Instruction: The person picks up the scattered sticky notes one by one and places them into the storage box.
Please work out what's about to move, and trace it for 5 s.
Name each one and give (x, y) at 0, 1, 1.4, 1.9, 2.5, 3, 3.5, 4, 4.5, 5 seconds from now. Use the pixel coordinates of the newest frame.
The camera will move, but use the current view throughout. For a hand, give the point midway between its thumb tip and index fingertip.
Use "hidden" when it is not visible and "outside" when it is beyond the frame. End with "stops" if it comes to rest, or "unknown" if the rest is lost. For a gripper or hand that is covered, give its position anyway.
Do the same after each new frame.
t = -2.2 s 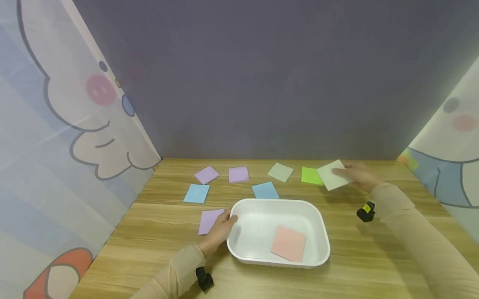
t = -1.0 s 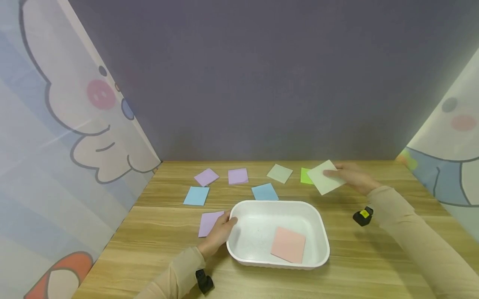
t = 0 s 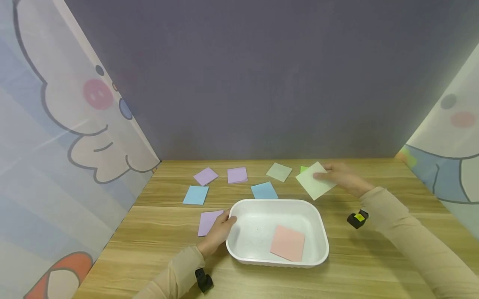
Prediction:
pale green sticky note pad: (316, 180) (303, 185) (295, 191) (285, 196) (277, 204) (273, 213) (264, 218) (252, 222) (250, 230) (251, 239)
right hand: (318, 177) (303, 182) (293, 189) (282, 194) (273, 204) (268, 212) (258, 218) (247, 221) (245, 230) (244, 240)

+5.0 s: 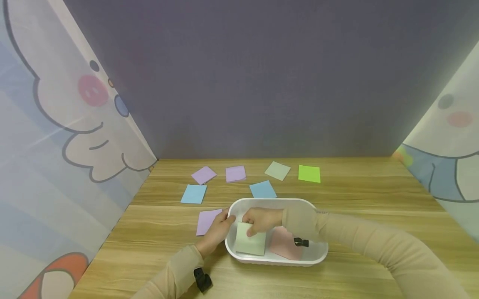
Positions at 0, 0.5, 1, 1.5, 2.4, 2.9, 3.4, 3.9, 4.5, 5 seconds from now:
right hand: (244, 240) (246, 242) (243, 242) (247, 244) (245, 238) (246, 234) (246, 234) (247, 226) (255, 215) (261, 207)

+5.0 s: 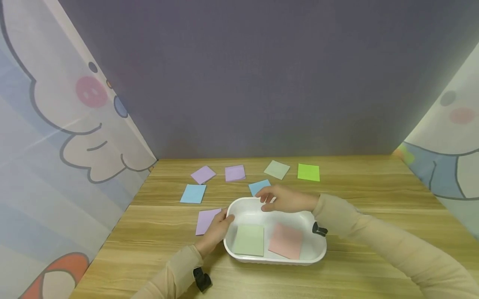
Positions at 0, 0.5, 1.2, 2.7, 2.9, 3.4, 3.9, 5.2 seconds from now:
right hand: (259, 207) (269, 201) (286, 190) (302, 175) (304, 174) stops

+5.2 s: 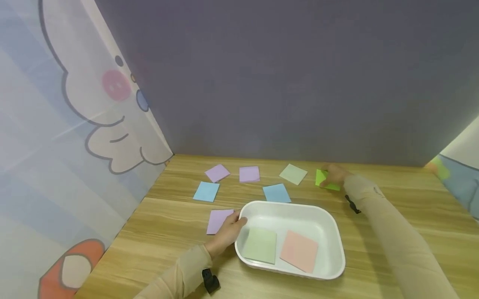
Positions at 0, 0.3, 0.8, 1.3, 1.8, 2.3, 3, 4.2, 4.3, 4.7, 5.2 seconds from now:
neon green sticky note pad: (327, 179) (327, 180) (329, 183) (331, 185) (332, 186) (332, 186) (334, 184) (339, 180) stops
right hand: (324, 178) (324, 179) (325, 185) (328, 186) (332, 183) (333, 184) (336, 180) (339, 175) stops

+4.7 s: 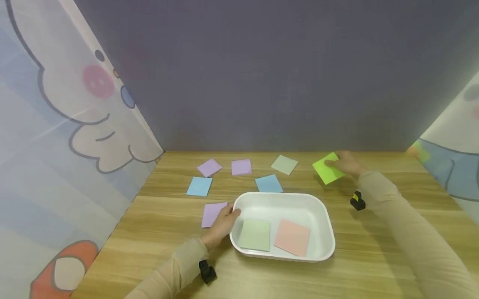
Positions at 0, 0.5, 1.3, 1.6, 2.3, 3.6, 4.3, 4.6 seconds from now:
neon green sticky note pad: (329, 168) (327, 168) (323, 166) (322, 168) (316, 170) (312, 181) (304, 192) (302, 197)
right hand: (330, 163) (329, 162) (324, 160) (323, 162) (317, 165) (310, 177) (301, 188) (298, 195)

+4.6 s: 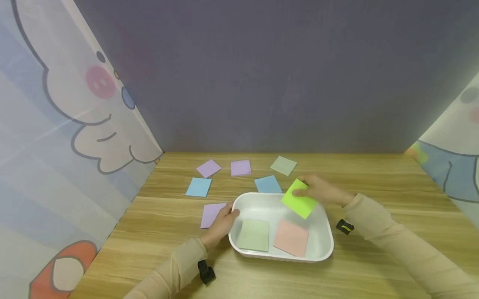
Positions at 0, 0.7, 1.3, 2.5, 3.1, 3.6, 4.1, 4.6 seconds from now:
neon green sticky note pad: (300, 199) (297, 213) (297, 223) (297, 231) (296, 236) stops
right hand: (297, 196) (291, 211) (293, 221) (287, 224) (288, 223) (288, 219) (289, 210) (297, 183)

